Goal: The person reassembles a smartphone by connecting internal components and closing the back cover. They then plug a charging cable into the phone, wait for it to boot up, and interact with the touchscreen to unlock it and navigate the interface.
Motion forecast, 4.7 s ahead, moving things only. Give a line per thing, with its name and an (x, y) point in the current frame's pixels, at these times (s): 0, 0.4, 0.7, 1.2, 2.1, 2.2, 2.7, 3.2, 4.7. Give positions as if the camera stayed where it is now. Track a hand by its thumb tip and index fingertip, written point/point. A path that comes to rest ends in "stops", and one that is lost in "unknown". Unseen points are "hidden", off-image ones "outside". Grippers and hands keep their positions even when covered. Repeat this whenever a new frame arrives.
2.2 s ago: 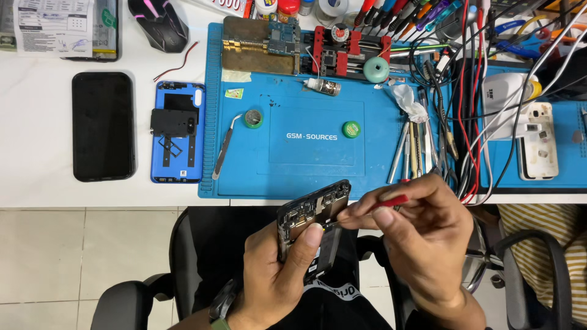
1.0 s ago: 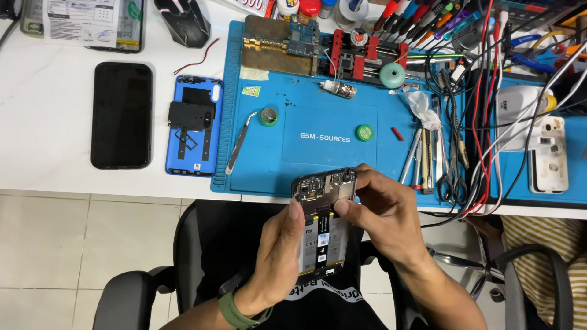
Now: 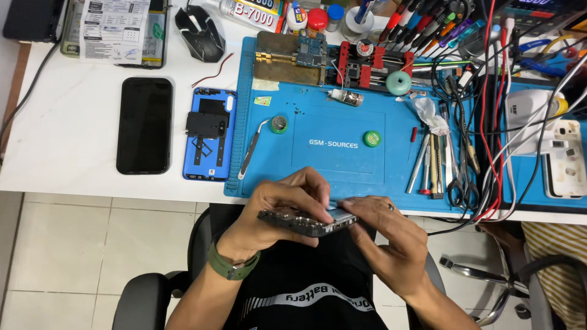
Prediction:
Redmi smartphone with open back: (308, 220) (313, 226) (320, 233) (317, 236) (343, 223) (343, 222) (347, 221) (346, 222) (347, 196)
left hand: (318, 250)/(326, 223) (323, 251)/(328, 234) (328, 256)/(332, 253) (325, 263)/(323, 269) (317, 255)/(318, 259) (317, 256)/(318, 259) (319, 252)/(319, 256) (317, 252)/(323, 257) (345, 202)/(348, 194)
right hand: (349, 231)/(352, 214) (345, 245)/(356, 243) (351, 255)/(357, 252) (364, 270)/(346, 261) (366, 263)/(350, 253) (366, 263)/(351, 253) (372, 261)/(355, 251) (364, 261)/(356, 250) (372, 212)/(371, 206)

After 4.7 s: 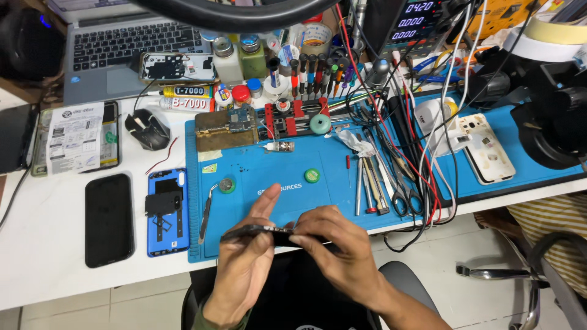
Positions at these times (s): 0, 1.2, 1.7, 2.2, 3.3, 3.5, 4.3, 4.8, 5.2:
Redmi smartphone with open back: (271, 236) (275, 230) (270, 220) (288, 217) (251, 239) (242, 236) (243, 238) (243, 248) (246, 256)
white charging cable: (449, 110) (449, 110) (449, 110) (449, 110) (453, 81) (454, 77) (460, 83) (510, 93) (450, 93)
left hand: (270, 241)/(274, 233) (269, 235)/(272, 228) (263, 227)/(267, 218) (268, 239)/(265, 240) (215, 226)/(268, 216) (202, 230)/(248, 206) (203, 233)/(253, 213) (204, 241)/(254, 219) (206, 248)/(255, 223)
right hand: (295, 244)/(294, 239) (294, 236)/(293, 231) (295, 235)/(295, 220) (311, 229)/(306, 222) unknown

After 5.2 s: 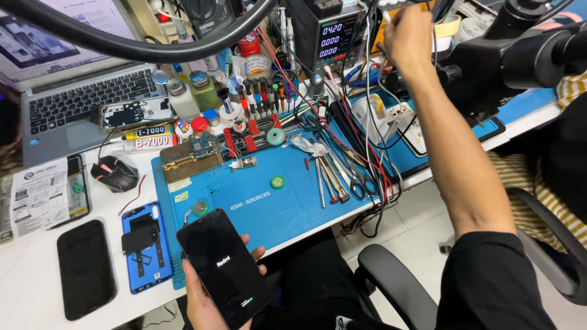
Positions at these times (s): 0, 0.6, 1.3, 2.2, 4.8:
white charging cable: (369, 92) (354, 96) (352, 98) (347, 95) (406, 199)
right hand: (396, 29)/(392, 32) (334, 70)/(337, 73) (338, 73)/(340, 70) (321, 63)/(331, 74) (407, 214)/(404, 215)

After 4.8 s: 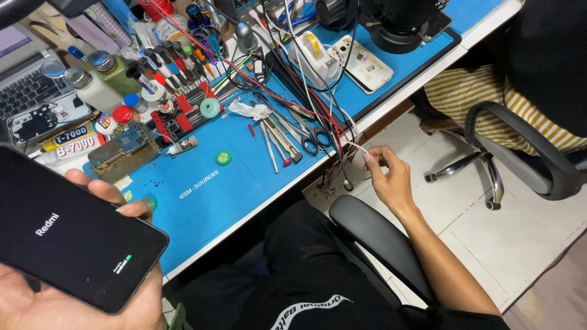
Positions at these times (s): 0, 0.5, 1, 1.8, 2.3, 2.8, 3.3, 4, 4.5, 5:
Redmi smartphone with open back: hidden (80, 229) (94, 223) (92, 224) (94, 224) (94, 227) (100, 225) (113, 209) (108, 219) (125, 190)
white charging cable: (358, 147) (378, 175) (375, 182) (349, 150) (351, 149) (353, 154) (361, 155) (384, 188) (369, 180) (339, 210)
right hand: (367, 160)/(366, 162) (396, 206)/(396, 217) (404, 234)/(407, 250) (348, 161)/(346, 160) (351, 170)/(343, 166) (360, 170)/(360, 174) (372, 173)/(370, 172) (417, 252)/(428, 252) (433, 200)/(438, 199) (232, 258)/(228, 249)

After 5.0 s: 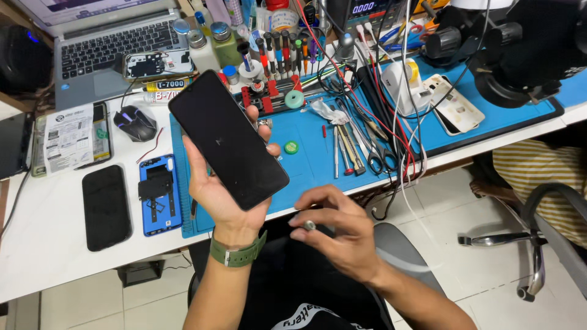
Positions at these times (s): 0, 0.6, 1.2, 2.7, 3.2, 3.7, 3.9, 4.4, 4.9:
Redmi smartphone with open back: (228, 139) (241, 134) (234, 137) (197, 183) (211, 126) (212, 129) (215, 129) (229, 153) (237, 169)
white charging cable: (417, 225) (377, 222) (371, 195) (372, 207) (343, 201) (324, 207) (324, 202) (337, 208) (329, 225)
left hand: (189, 144)/(232, 110) (205, 137)/(247, 112) (198, 143)/(237, 117) (184, 182)/(214, 153) (180, 115)/(208, 96) (183, 130)/(221, 103) (183, 130)/(231, 117) (196, 155)/(242, 142) (209, 169)/(249, 159)
right hand: (298, 232)/(297, 222) (287, 205)/(275, 218) (286, 204)/(293, 201) (286, 225)/(273, 232) unknown

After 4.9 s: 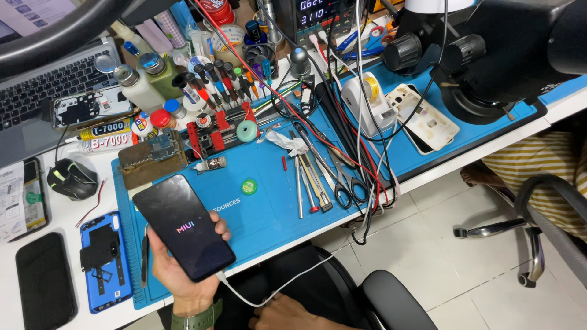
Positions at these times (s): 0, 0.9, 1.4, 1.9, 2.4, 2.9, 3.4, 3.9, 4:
Redmi smartphone with open back: (184, 227) (172, 235) (175, 234) (175, 234) (173, 234) (174, 235) (180, 236) (123, 227) (124, 227)
white charging cable: (298, 275) (309, 270) (310, 270) (310, 270) (311, 270) (314, 269) (311, 271) (314, 285) (311, 282)
left hand: (150, 234)/(199, 212) (135, 249)/(183, 215) (138, 247)/(187, 213) (138, 248)/(186, 212) (134, 249)/(184, 211) (136, 248)/(185, 213) (142, 248)/(195, 217) (82, 246)/(127, 205) (84, 245)/(131, 205)
right hand: outside/(256, 328) (229, 301)/(234, 303) (231, 300)/(235, 301) (230, 300)/(234, 304) (231, 298)/(237, 301) (246, 284)/(247, 280) (228, 295)/(234, 297) (222, 327)/outside outside

